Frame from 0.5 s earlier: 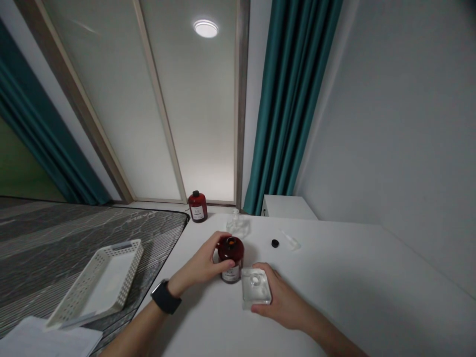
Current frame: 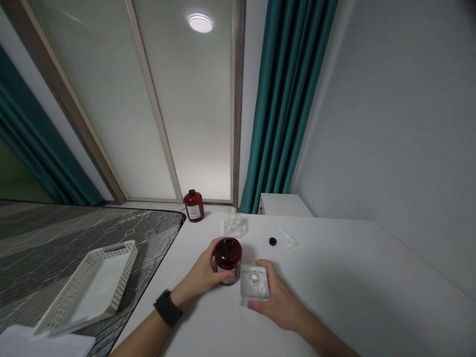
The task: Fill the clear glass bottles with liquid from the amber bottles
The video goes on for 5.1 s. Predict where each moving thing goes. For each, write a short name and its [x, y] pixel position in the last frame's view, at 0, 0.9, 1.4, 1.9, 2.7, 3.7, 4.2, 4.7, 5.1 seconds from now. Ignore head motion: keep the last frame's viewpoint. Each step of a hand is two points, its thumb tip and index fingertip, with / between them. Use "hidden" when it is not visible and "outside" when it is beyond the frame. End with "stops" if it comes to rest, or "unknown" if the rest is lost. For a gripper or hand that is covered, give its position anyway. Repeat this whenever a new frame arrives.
uncapped amber bottle: [228, 260] [232, 266] [230, 263] [231, 269] [231, 270] [232, 273] [235, 275] [233, 271] [232, 270]
open square clear glass bottle: [254, 284] [265, 268] [264, 272] [265, 274] [265, 277] [269, 275] [273, 277] [270, 269] [269, 266]
left hand: [236, 273]/[231, 241] [237, 284]/[236, 246] [233, 279]/[235, 245] [231, 282]/[237, 250] [231, 287]/[237, 252] [233, 289]/[237, 253] [236, 293]/[239, 255] [236, 290]/[236, 251] [236, 288]/[234, 250]
right hand: [252, 305]/[255, 266] [257, 285]/[267, 243] [257, 289]/[270, 242] [259, 290]/[270, 241] [261, 292]/[263, 248] [266, 290]/[271, 262] [270, 292]/[271, 263] [266, 286]/[265, 257] [266, 282]/[266, 251]

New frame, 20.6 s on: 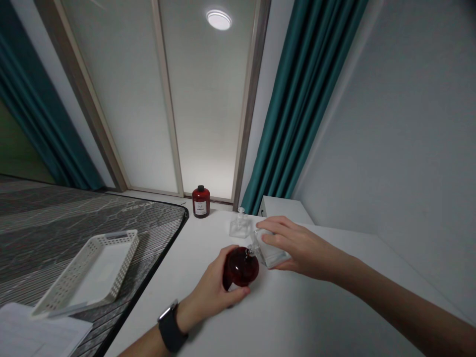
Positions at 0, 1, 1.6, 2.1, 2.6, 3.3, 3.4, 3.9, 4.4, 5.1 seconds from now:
right hand: [270, 267]/[258, 244] [270, 266]/[256, 243] [269, 265]/[255, 242] [271, 266]/[255, 242] [271, 265]/[256, 242] [273, 265]/[255, 242] [272, 265]/[254, 242] [271, 263]/[255, 244] [265, 250]/[257, 247] [266, 245]/[257, 247]

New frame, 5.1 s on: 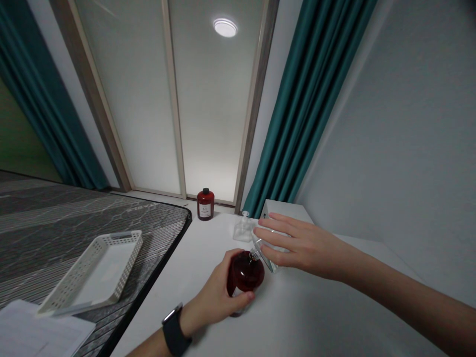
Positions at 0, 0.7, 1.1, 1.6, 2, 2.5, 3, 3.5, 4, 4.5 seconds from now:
uncapped amber bottle: [245, 276] [246, 276] [248, 278] [250, 280] [251, 277] [263, 270] [270, 267] stops
open square clear glass bottle: [270, 247] [270, 248] [275, 256] [278, 256] [277, 251] [289, 249] [293, 246] [294, 246] [294, 246] [295, 237]
left hand: [254, 294]/[247, 253] [253, 296]/[247, 254] [256, 302]/[249, 259] [256, 307]/[250, 262] [257, 301]/[248, 255] [268, 288]/[266, 250] [274, 275]/[270, 245] [273, 268]/[275, 247] [273, 280]/[272, 246] [250, 228]/[245, 243]
right hand: [273, 249]/[264, 251] [273, 252]/[263, 252] [275, 262]/[264, 255] [274, 272]/[269, 242] [275, 257]/[281, 232] [287, 253]/[294, 236] [292, 248]/[300, 236] [293, 249]/[301, 236] [292, 249]/[300, 236] [293, 239]/[302, 222]

